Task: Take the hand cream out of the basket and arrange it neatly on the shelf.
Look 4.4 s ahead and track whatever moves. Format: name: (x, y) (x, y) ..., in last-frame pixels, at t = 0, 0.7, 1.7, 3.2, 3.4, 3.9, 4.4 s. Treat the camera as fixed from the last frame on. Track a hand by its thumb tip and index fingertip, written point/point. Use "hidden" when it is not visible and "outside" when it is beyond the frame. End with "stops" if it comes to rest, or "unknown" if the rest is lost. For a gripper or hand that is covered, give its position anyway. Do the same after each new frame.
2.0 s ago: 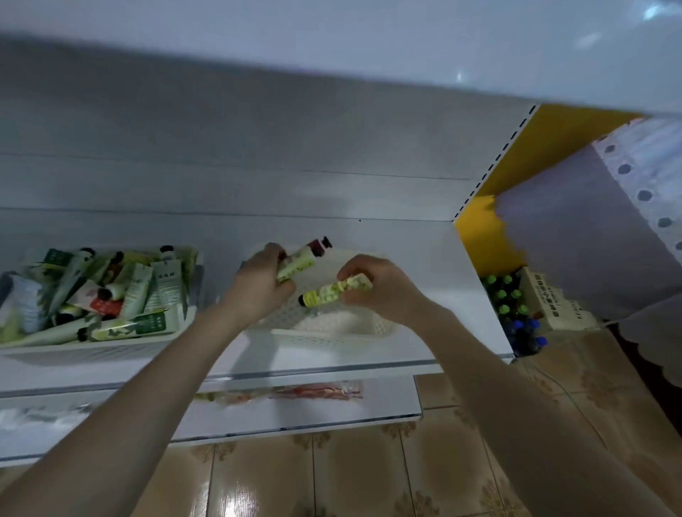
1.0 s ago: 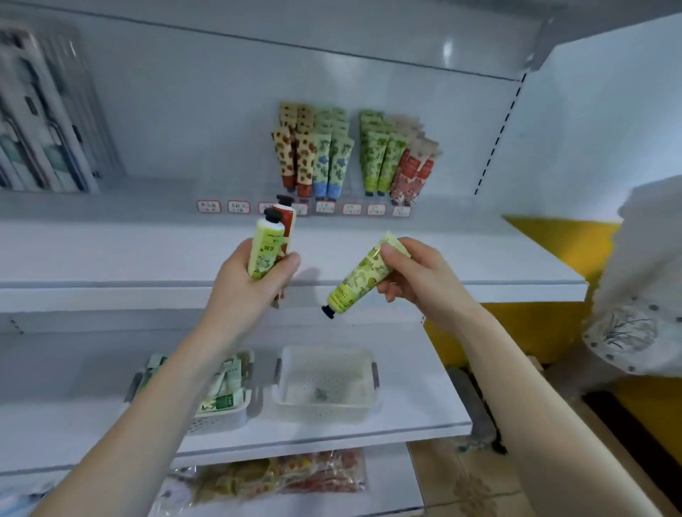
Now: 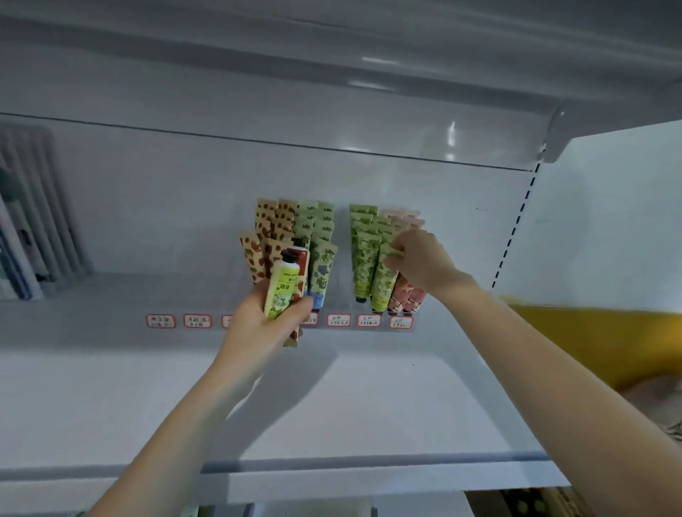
green leaf-patterned hand cream tube: (280, 288) (297, 289) (304, 295) (311, 299) (315, 299) (340, 285) (341, 293)
beige and red patterned hand cream tube: (300, 281) (318, 288) (326, 295) (332, 300) (337, 301) (358, 288) (358, 297)
pink hand cream tube: (401, 293) (401, 293) (401, 293) (401, 293) (401, 293) (401, 293) (404, 279)
left hand: (310, 294)/(304, 284) (327, 300)/(319, 301) (326, 307)/(323, 312) (333, 308)/(328, 315) (337, 309)/(331, 318) (356, 295)/(351, 301) (358, 303)/(354, 309)
right hand: (396, 258)/(402, 265) (395, 260)/(398, 259) (397, 245)/(392, 245) (396, 252)/(393, 257) (395, 251)/(390, 251) (404, 233)/(393, 233) (416, 250)/(417, 258)

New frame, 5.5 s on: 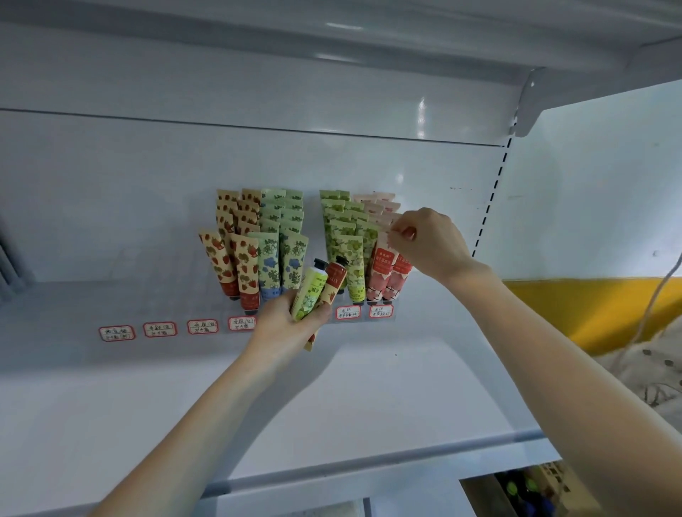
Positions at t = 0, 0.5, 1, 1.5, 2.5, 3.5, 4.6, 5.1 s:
green leaf-patterned hand cream tube: (309, 292) (305, 290) (302, 291) (294, 283) (236, 289) (127, 303) (150, 287) (175, 282)
beige and red patterned hand cream tube: (328, 294) (323, 293) (323, 297) (322, 289) (292, 325) (229, 266) (224, 272) (217, 272)
pink hand cream tube: (382, 267) (397, 341) stops
left hand: (329, 299)/(324, 309) (326, 299)/(320, 310) (328, 303)/(320, 309) (327, 302)/(317, 291) (271, 298)/(264, 280) (166, 303)/(151, 314) (181, 287)/(167, 299) (179, 280)/(182, 301)
right hand: (397, 228)/(394, 237) (352, 229)/(352, 235) (367, 226)/(365, 231) (336, 246)/(338, 257) (282, 328)/(283, 316) (226, 273)/(240, 265) (225, 252)/(234, 244) (221, 241)/(226, 236)

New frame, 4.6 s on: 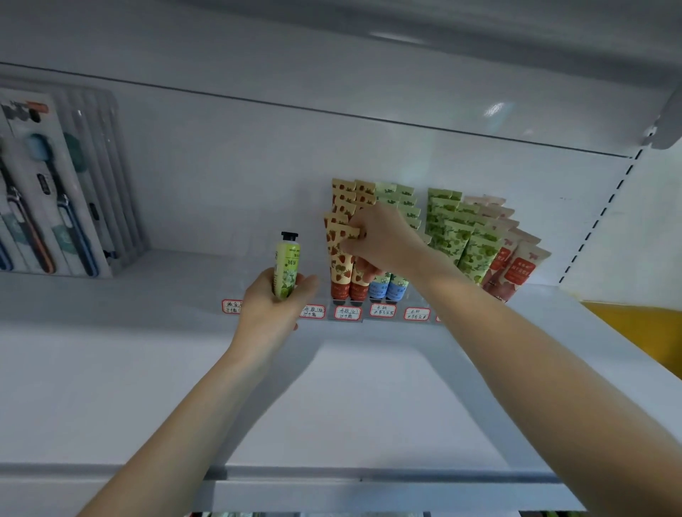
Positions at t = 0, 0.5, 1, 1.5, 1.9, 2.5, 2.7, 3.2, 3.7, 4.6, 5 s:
green leaf-patterned hand cream tube: (286, 269) (309, 266) (359, 279) (446, 309) (470, 315) (458, 264) (454, 270) (449, 271) (449, 270) stops
left hand: (312, 272)/(301, 282) (314, 265)/(313, 286) (359, 287)/(349, 276) (421, 287)/(433, 278) (455, 272)/(467, 272) (444, 366)/(408, 356) (439, 363)/(405, 357) (439, 366)/(406, 356) (439, 368)/(410, 351) stops
right hand: (346, 242)/(350, 234) (349, 231)/(352, 226) (388, 252)/(387, 250) (454, 305)/(442, 325) (469, 314)/(467, 300) (466, 266)/(476, 273) (465, 271)/(479, 279) (463, 267)/(466, 283) (463, 268)/(465, 271) (468, 270)/(479, 277) (465, 247)/(476, 266)

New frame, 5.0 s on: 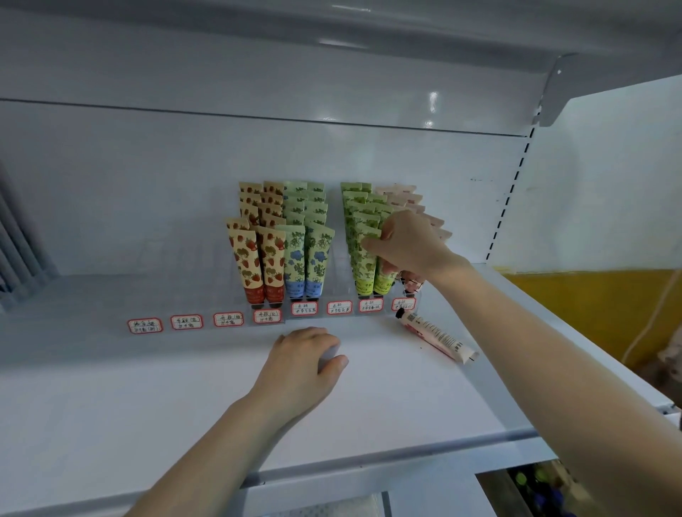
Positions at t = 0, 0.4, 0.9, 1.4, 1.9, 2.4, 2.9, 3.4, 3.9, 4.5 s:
pink hand cream tube: (436, 336) (436, 336) (436, 336) (436, 336) (430, 332) (448, 319) (437, 290) (440, 252) (411, 255) (406, 254)
left hand: (345, 358)/(337, 342) (346, 358)/(337, 342) (346, 357)/(333, 348) (347, 355)/(334, 347) (352, 354)/(340, 342) (354, 349)/(344, 340) (403, 298)/(403, 294) (395, 351)/(372, 359) stops
right hand: (372, 236)/(385, 254) (415, 240)/(415, 264) (392, 255)/(391, 271) (395, 258)/(394, 269) (414, 335)/(426, 324) (419, 305)/(420, 308) (451, 293)/(435, 288) (437, 249)/(437, 268) (416, 252)/(426, 265) (414, 251)/(415, 261)

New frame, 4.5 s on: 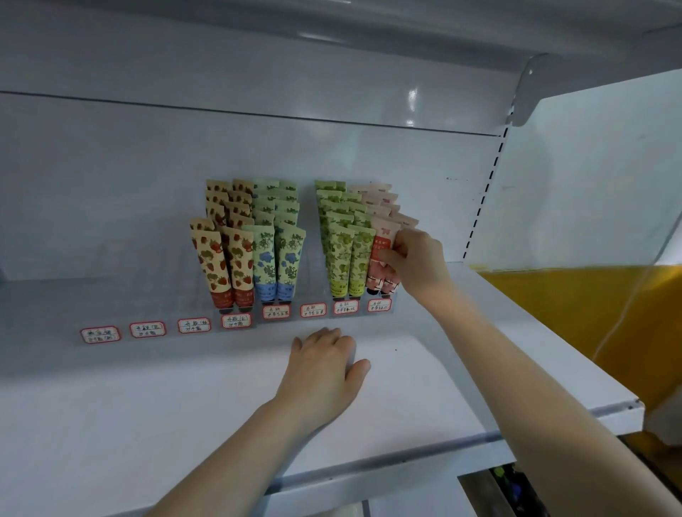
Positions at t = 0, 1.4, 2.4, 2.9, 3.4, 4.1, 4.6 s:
left hand: (365, 353)/(344, 360) (351, 287)/(319, 264) (332, 359)/(316, 317) (327, 368)/(310, 324) (328, 361)/(311, 320) (332, 355)/(314, 322) (341, 334)/(324, 290)

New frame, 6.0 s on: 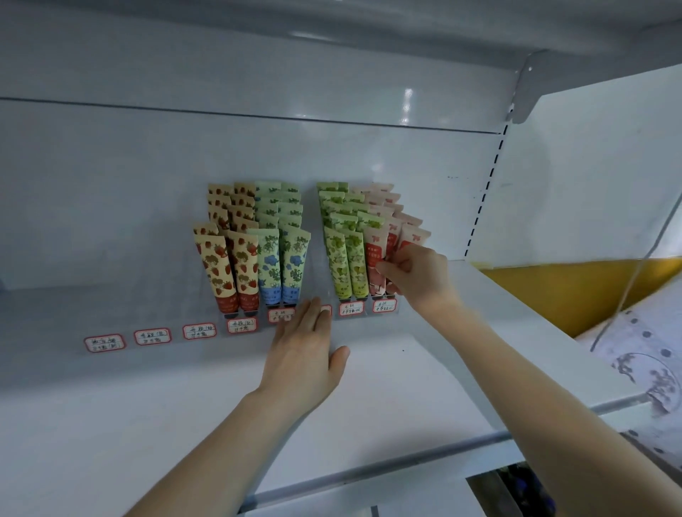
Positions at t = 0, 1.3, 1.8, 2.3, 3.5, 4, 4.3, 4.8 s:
left hand: (344, 340)/(328, 301) (343, 343)/(326, 308) (345, 340)/(326, 301) (345, 339)/(325, 300) (340, 360)/(320, 331) (339, 361)/(320, 331) (339, 359)/(320, 327) (345, 346)/(324, 315)
right hand: (382, 263)/(388, 274) (394, 255)/(394, 260) (394, 237)/(385, 231) (401, 231)/(390, 230) (393, 221)/(389, 223) (373, 228)/(370, 236) (379, 225)/(373, 232) (373, 229)/(371, 231)

